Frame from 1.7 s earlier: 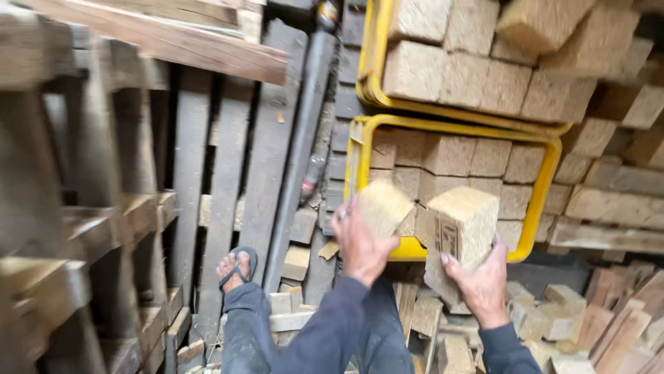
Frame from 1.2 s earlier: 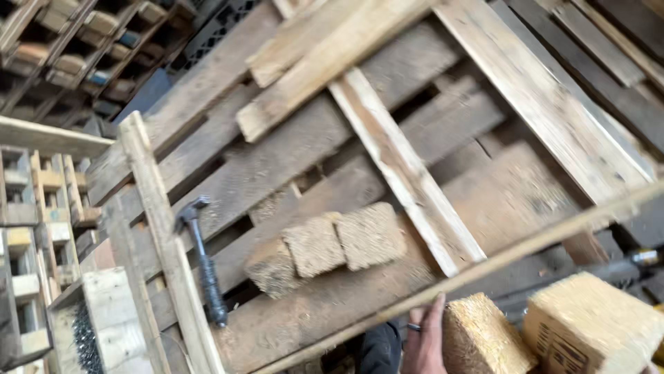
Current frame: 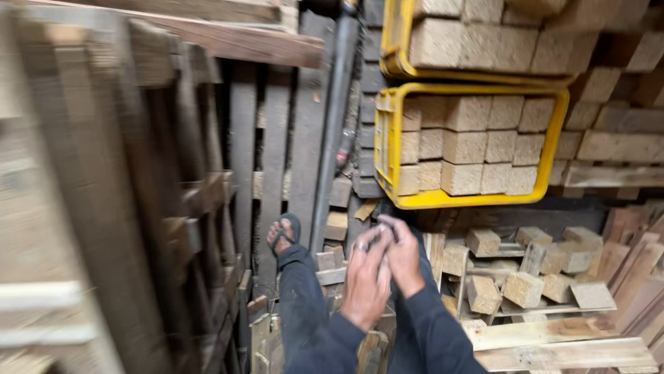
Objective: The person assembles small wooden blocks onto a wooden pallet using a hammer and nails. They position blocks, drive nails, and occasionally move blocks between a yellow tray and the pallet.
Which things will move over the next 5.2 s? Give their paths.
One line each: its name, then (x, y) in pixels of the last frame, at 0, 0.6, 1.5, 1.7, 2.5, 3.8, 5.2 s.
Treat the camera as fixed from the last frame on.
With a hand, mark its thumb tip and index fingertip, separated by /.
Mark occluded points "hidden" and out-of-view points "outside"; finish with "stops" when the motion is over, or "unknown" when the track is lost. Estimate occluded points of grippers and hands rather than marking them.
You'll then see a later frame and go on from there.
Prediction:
chipboard block: (408, 180) (409, 183) (432, 173) (407, 174) (433, 209) (267, 169) outside
chipboard block with recycling stamp: (410, 116) (408, 112) (431, 102) (430, 108) (394, 202) outside outside
left hand: (385, 259)/(388, 231) (417, 110)/(412, 107) (433, 115)/(436, 92) (434, 121)/(428, 82) (361, 193)/(394, 184) outside/(129, 302) outside
right hand: (379, 221)/(376, 207) (417, 161)/(402, 167) (431, 148)/(410, 154) (398, 156)/(403, 154) (440, 214)/(446, 191) (294, 211)/(314, 126) (65, 197)/outside

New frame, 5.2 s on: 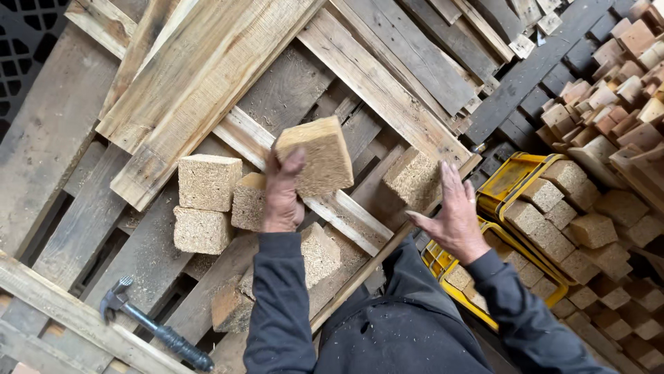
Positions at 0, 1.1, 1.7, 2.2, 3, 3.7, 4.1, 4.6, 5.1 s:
chipboard block with dark stained side: (232, 306) (232, 306) (232, 306) (232, 306) (222, 292) (129, 287) (148, 309) stops
chipboard block: (250, 280) (250, 280) (250, 280) (250, 280) (275, 259) (169, 262) (154, 274) stops
chipboard block: (317, 252) (317, 252) (317, 252) (317, 252) (317, 252) (199, 262) stops
chipboard block with recycling stamp: (314, 156) (330, 138) (332, 141) (303, 124) (348, 216) (238, 252) (285, 273) (298, 273) (326, 264)
left hand: (302, 160)/(290, 140) (320, 126)/(297, 115) (324, 130)/(303, 112) (262, 226)/(235, 202) (291, 281)/(251, 246) (190, 287)/(142, 247) (277, 315)/(240, 264) (272, 277)/(305, 249) (345, 291)/(296, 244)
right hand: (413, 214)/(447, 161) (434, 202)/(394, 163) (400, 206)/(381, 132) (330, 152)/(302, 82) (363, 235)/(364, 181) (235, 261)/(267, 209) (295, 268)/(298, 248) (344, 273)/(342, 257) (366, 252)/(357, 238)

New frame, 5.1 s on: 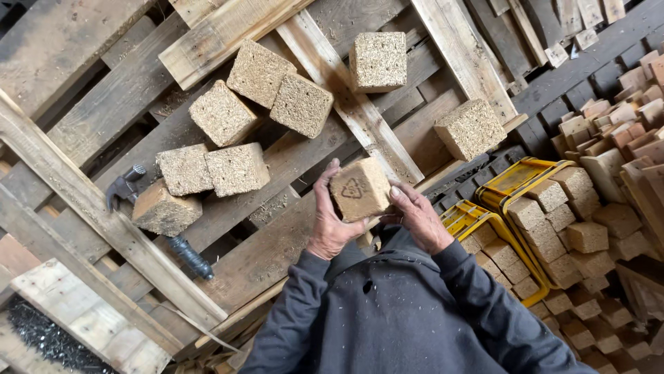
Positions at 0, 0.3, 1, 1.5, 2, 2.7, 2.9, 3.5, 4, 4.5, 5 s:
chipboard block: (301, 104) (301, 104) (301, 104) (301, 104) (301, 104) (301, 104) (300, 110) (298, 196) (296, 242) (281, 247) (292, 250)
chipboard block with recycling stamp: (360, 189) (366, 185) (372, 192) (372, 200) (377, 198) (368, 194) stops
left hand: (372, 220)/(335, 164) (371, 222)/(350, 186) (363, 221)/(351, 206) (352, 210)/(347, 184) (364, 204)/(351, 180) (249, 137)/(219, 125) (265, 142)/(225, 121) (247, 198)/(262, 176) (292, 255)/(293, 250) (245, 250)/(235, 241) (272, 259)/(274, 243)
right hand: (396, 191)/(384, 183) (390, 196)/(385, 176) (383, 180)/(380, 173) (396, 202)/(396, 200) (402, 202)/(404, 199) (303, 137)/(308, 69) (307, 139)/(313, 79) (319, 202)/(310, 173) (318, 266)/(285, 233) (313, 265)/(292, 224) (308, 255)/(311, 226)

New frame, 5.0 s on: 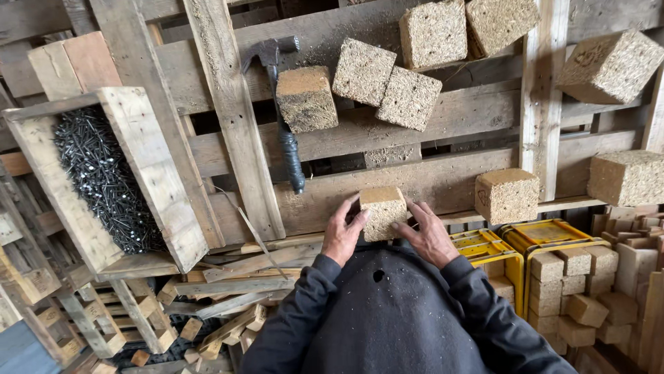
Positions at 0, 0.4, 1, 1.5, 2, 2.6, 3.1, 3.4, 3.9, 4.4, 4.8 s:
chipboard block: (383, 213) (376, 217) (379, 209) (380, 222) (375, 217) (382, 222) (400, 206) (391, 211) (382, 213) (399, 220) (390, 221)
left hand: (367, 213)/(361, 197) (355, 208)/(355, 192) (363, 194)/(363, 183) (389, 203)/(390, 201) (351, 201)/(350, 191) (369, 190)/(384, 184) (395, 196)/(397, 174) (378, 203)/(372, 186) (362, 207)/(364, 193) (345, 195)/(342, 185) (379, 228)/(366, 217)
right hand: (394, 225)/(404, 199) (405, 245)/(402, 213) (395, 237)/(404, 201) (398, 248)/(408, 217) (396, 235)/(403, 216) (404, 243)/(420, 197) (392, 231)/(406, 182) (413, 212)/(420, 192) (404, 214)/(395, 196) (376, 236)/(360, 223) (414, 222)/(419, 195)

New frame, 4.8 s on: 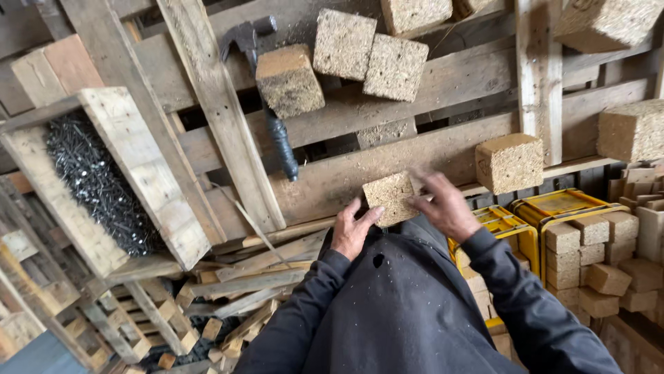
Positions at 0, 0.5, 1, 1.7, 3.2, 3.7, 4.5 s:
chipboard block: (391, 198) (387, 183) (388, 193) (388, 194) (393, 178) (396, 180) (406, 196)
left hand: (380, 207)/(367, 198) (376, 188)/(357, 154) (378, 203)/(370, 169) (379, 204)/(372, 174) (387, 191)/(376, 178) (385, 184)/(362, 159) (463, 138)/(458, 113)
right hand: (415, 196)/(418, 169) (405, 187)/(402, 152) (406, 200)/(405, 167) (406, 202)/(406, 163) (395, 199)/(380, 153) (409, 179)/(410, 150) (440, 153)/(438, 139)

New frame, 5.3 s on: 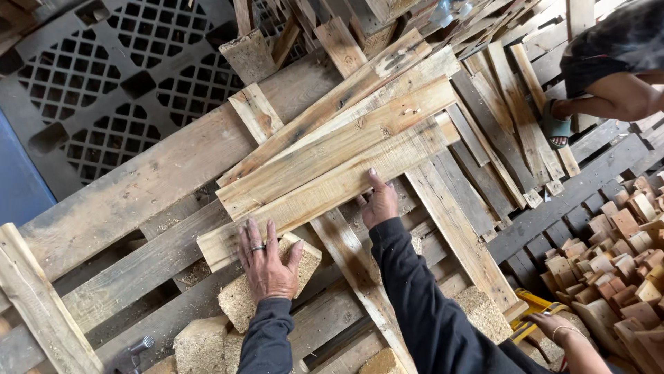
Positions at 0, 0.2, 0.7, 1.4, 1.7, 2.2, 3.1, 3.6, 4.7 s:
pale wooden plank: (330, 191) (336, 197) (379, 185) (326, 141) (343, 146) (332, 287) outside outside outside
pale wooden plank with knot: (446, 129) (462, 148) (513, 163) (341, 161) (340, 160) (356, 160) stops
left hand: (299, 241)/(268, 216) (298, 245)/(266, 221) (300, 243)/(261, 218) (301, 239)/(268, 215) (304, 234)/(265, 209) (348, 357)/(342, 333) outside outside/(350, 368) (475, 349)/(465, 314)
right hand: (371, 160)/(373, 160) (377, 172)/(374, 172) (437, 170)/(428, 168) (356, 177)/(374, 146) (369, 181)/(375, 141) outside/(398, 361) outside/(507, 358) (492, 311)/(497, 294) (461, 341)/(490, 316)

